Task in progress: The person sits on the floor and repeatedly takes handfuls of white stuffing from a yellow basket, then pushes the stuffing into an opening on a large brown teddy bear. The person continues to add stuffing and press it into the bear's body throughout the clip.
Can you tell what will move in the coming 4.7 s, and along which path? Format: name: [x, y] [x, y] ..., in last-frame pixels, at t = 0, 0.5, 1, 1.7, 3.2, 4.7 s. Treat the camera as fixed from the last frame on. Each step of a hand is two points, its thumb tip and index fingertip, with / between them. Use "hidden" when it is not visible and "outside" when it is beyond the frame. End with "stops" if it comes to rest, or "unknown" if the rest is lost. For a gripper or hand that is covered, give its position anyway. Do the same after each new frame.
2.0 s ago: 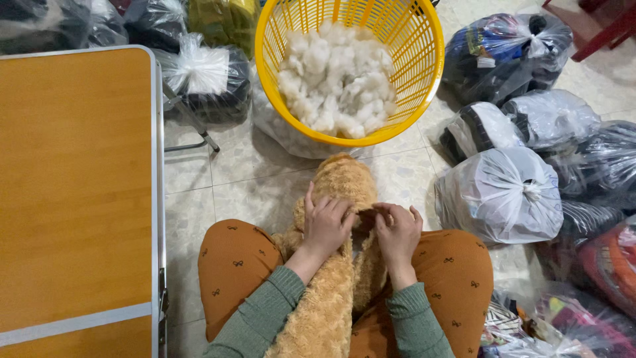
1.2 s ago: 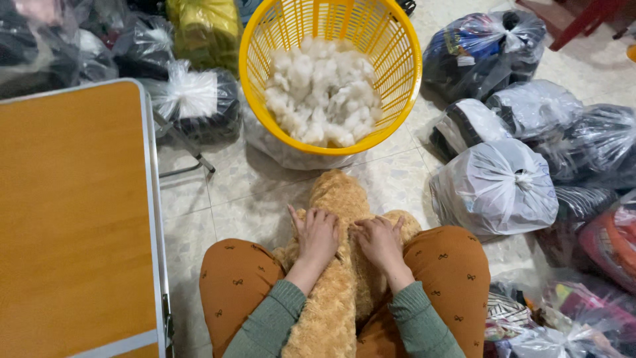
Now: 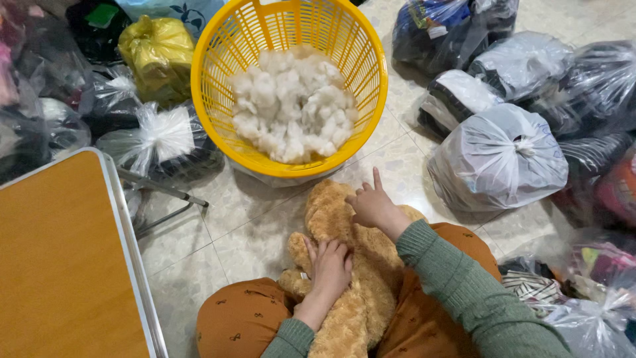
large brown teddy bear: [353, 273] [340, 288] [329, 279] [327, 285] [337, 295] [337, 295]
yellow plastic basket: [289, 82] [289, 82] [289, 82] [283, 113] [289, 121] [290, 119]
left hand: [349, 256]/[349, 249] [337, 247]/[330, 229] [312, 198]/[300, 169] [306, 221]/[303, 206] [281, 146]/[269, 130] [289, 173]/[282, 162]
right hand: [355, 224]/[349, 202] [335, 227]/[323, 202] [348, 233]/[337, 210] [343, 227]/[332, 208] [334, 222]/[332, 188] [334, 204]/[334, 157]

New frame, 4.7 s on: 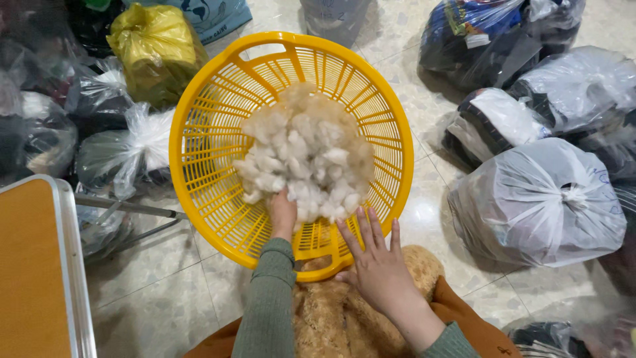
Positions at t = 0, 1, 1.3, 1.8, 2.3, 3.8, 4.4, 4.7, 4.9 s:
large brown teddy bear: [340, 320] [340, 320] [340, 320] [340, 320] [340, 320] [353, 349] [348, 352] [349, 356] [348, 350]
handful of white stuffing: [290, 189] [321, 257] [356, 320] [348, 337] [354, 346] outside outside outside outside
left hand: [294, 199]/[287, 187] [314, 266]/[310, 243] [354, 331]/[358, 306] outside/[370, 346] [351, 324]/[333, 282] [337, 322]/[334, 310] [325, 312]/[320, 307] [327, 315]/[320, 307] [328, 318]/[322, 308]
right hand: [336, 276]/[340, 217] [350, 260]/[360, 215] [372, 340]/[374, 273] outside/[351, 316] outside/[350, 319] [369, 314]/[379, 294] [352, 329]/[357, 316] outside/[352, 346] [358, 337]/[355, 330]

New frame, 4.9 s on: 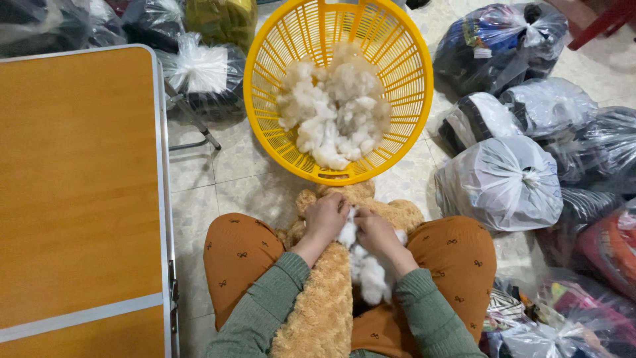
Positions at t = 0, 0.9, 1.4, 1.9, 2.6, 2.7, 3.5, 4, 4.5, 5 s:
handful of white stuffing: [368, 261] [373, 245] [364, 250] [365, 244] [362, 252] [361, 250] [367, 240] [356, 235] [360, 229] [367, 231]
right hand: [361, 233]/[358, 230] [368, 217]/[392, 203] [357, 221]/[358, 211] [365, 208]/[375, 183] [353, 219]/[357, 212] [356, 214]/[365, 202] [362, 233]/[372, 204] [357, 219]/[360, 197] [368, 195]/[370, 189] [357, 217]/[360, 191]

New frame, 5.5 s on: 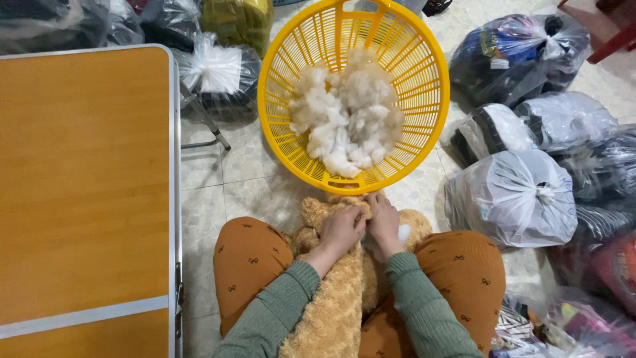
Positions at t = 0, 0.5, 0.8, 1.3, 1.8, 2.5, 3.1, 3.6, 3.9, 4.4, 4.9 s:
handful of white stuffing: [397, 234] [379, 239] [378, 236] [369, 233] [370, 236] [373, 233] [377, 231] [368, 233] stops
right hand: [367, 217]/[365, 198] [371, 225]/[381, 194] [388, 259]/[381, 226] [373, 220]/[369, 213] [377, 209]/[379, 193] [367, 215]/[372, 200] [383, 241]/[386, 210] [369, 231]/[368, 226] [375, 218]/[382, 199] [377, 222]/[380, 206] [381, 216]/[382, 208]

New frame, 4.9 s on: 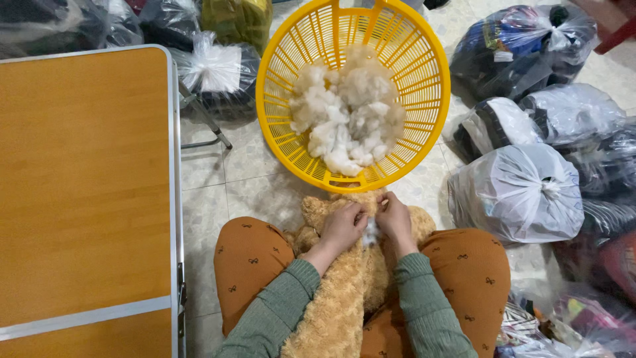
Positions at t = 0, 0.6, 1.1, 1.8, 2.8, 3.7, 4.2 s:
right hand: [380, 213]/[382, 205] [372, 229]/[377, 201] [363, 214]/[369, 200] [374, 232]/[371, 198] [372, 237]/[373, 198] [366, 206]/[370, 195] [383, 218]/[380, 202]

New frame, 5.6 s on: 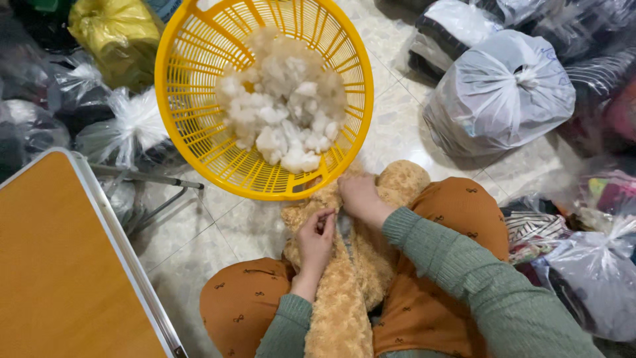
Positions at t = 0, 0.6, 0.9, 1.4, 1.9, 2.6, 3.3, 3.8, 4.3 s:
large brown teddy bear: [348, 264] [346, 266] [348, 268] [347, 265] [346, 272] [344, 272] [343, 269] [339, 272] [334, 262]
left hand: [333, 218]/[333, 212] [333, 224]/[321, 206] [328, 223]/[324, 198] [331, 212]/[321, 189] [327, 222]/[325, 192] [339, 218]/[325, 193] [336, 216]/[322, 189] [319, 218]/[316, 199] [306, 191]/[294, 182]
right hand: [346, 199]/[346, 190] [343, 201]/[342, 198] [348, 213]/[351, 207] [354, 209]/[358, 207] [353, 205]/[356, 203] [357, 194]/[356, 193] [348, 216]/[353, 208] [353, 216]/[353, 212] [339, 209]/[341, 206]

